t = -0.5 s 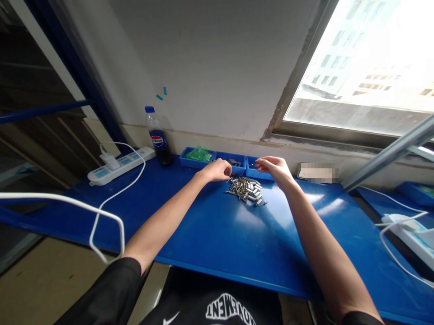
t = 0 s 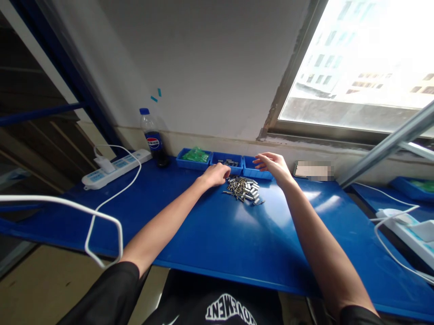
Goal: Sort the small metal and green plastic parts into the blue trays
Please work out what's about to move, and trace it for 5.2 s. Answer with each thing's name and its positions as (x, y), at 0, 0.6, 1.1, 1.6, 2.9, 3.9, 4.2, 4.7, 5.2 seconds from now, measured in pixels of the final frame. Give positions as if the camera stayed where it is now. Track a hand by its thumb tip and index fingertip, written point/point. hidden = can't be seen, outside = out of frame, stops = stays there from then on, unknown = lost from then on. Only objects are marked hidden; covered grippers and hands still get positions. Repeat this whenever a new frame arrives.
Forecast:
left hand: (221, 179)/(227, 179) (232, 175)/(235, 173) (239, 178)/(238, 172) (235, 176)/(235, 176) (233, 179)/(233, 177) (233, 181)/(233, 178) (233, 181)/(233, 179) (232, 182)/(234, 179) (228, 181)/(233, 178)
right hand: (256, 156)/(255, 158) (245, 174)/(244, 172) (241, 175)/(240, 175) (301, 162)/(306, 156) (319, 182)/(333, 175) (319, 181)/(329, 172) (317, 182)/(332, 173) (327, 180)/(338, 172) (261, 167)/(256, 164)

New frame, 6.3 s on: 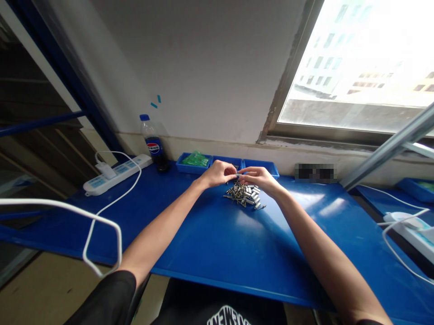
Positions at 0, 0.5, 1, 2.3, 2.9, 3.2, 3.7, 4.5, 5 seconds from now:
small dark metal screw: hidden hidden hidden hidden (236, 172) (239, 172) (248, 169) hidden hidden
left hand: (237, 177)/(237, 175) (228, 184)/(229, 183) (226, 182)/(233, 178) (230, 183)/(238, 183) (234, 173)/(241, 163) (236, 168)/(238, 159) (237, 175)/(241, 171) (211, 180)/(216, 180) (237, 176)/(239, 174)
right hand: (241, 177)/(238, 174) (241, 170)/(239, 162) (242, 173)/(239, 171) (256, 165)/(257, 159) (248, 172)/(247, 169) (242, 175)/(241, 173) (250, 168)/(250, 167) (252, 168)/(251, 167) (248, 175)/(246, 172)

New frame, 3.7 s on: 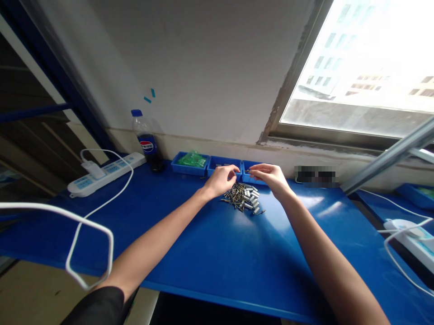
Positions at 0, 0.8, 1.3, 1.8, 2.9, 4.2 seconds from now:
left hand: (236, 178)/(241, 174) (209, 182)/(214, 182) (237, 179)/(239, 177) (240, 178)/(240, 174) (229, 184)/(237, 182) (239, 183)/(245, 173)
right hand: (250, 171)/(250, 169) (252, 171)/(251, 170) (248, 178)/(246, 175) (247, 179)/(244, 176) (254, 171)/(253, 169) (243, 179)/(243, 179)

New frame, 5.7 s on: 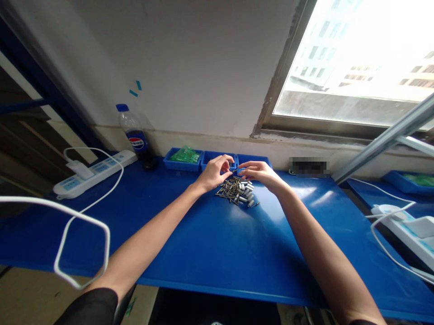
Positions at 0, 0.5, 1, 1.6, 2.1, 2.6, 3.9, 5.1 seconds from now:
small dark metal screw: (235, 172) (243, 167) hidden hidden hidden hidden hidden hidden
left hand: (231, 174)/(233, 164) (228, 179)/(229, 176) (211, 185)/(220, 183) (224, 176)/(226, 170) (226, 180)/(230, 176) (218, 185)/(224, 183) (221, 180)/(226, 181) (231, 176)/(232, 174)
right hand: (241, 173)/(238, 169) (246, 163)/(244, 164) (249, 160)/(248, 161) (236, 175)/(233, 171) (235, 174)/(234, 174) (251, 162)/(249, 161) (250, 160)/(252, 158) (237, 173)/(236, 172)

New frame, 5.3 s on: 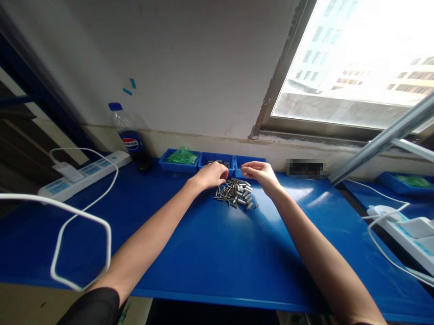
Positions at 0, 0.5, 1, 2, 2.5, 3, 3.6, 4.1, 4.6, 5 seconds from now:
left hand: (225, 181)/(226, 180) (223, 179)/(223, 179) (228, 176)/(227, 176) (228, 180)/(237, 178) (236, 171)/(239, 162) (224, 185)/(229, 183) (218, 186)/(225, 183) (233, 177)/(231, 173) (215, 187)/(223, 185) (219, 180)/(225, 178)
right hand: (241, 169)/(242, 167) (243, 167)/(242, 166) (236, 176)/(234, 173) (251, 158)/(247, 164) (239, 172)/(239, 171) (249, 163)/(250, 159) (244, 167)/(244, 166) (237, 176)/(236, 174) (249, 161)/(247, 161) (239, 169)/(239, 171)

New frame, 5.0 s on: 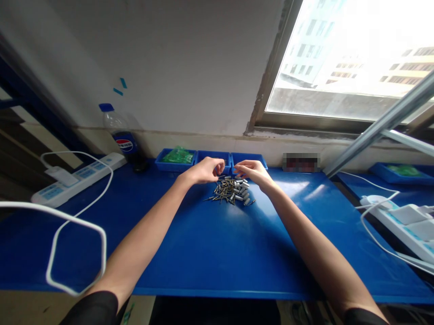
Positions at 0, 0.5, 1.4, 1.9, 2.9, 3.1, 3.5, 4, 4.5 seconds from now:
left hand: (216, 178)/(222, 176) (227, 174)/(227, 171) (214, 184)/(221, 181) (225, 174)/(227, 171) (222, 181)/(227, 176) (223, 176)/(227, 171) (226, 175)/(227, 171) (212, 188)/(219, 182) (218, 181)/(230, 175)
right hand: (235, 167)/(235, 169) (233, 169)/(232, 170) (243, 159)/(243, 158) (232, 172)/(231, 172) (241, 165)/(240, 163) (234, 173)/(232, 171) (231, 176)/(229, 174) (247, 161)/(245, 157) (241, 166)/(239, 163)

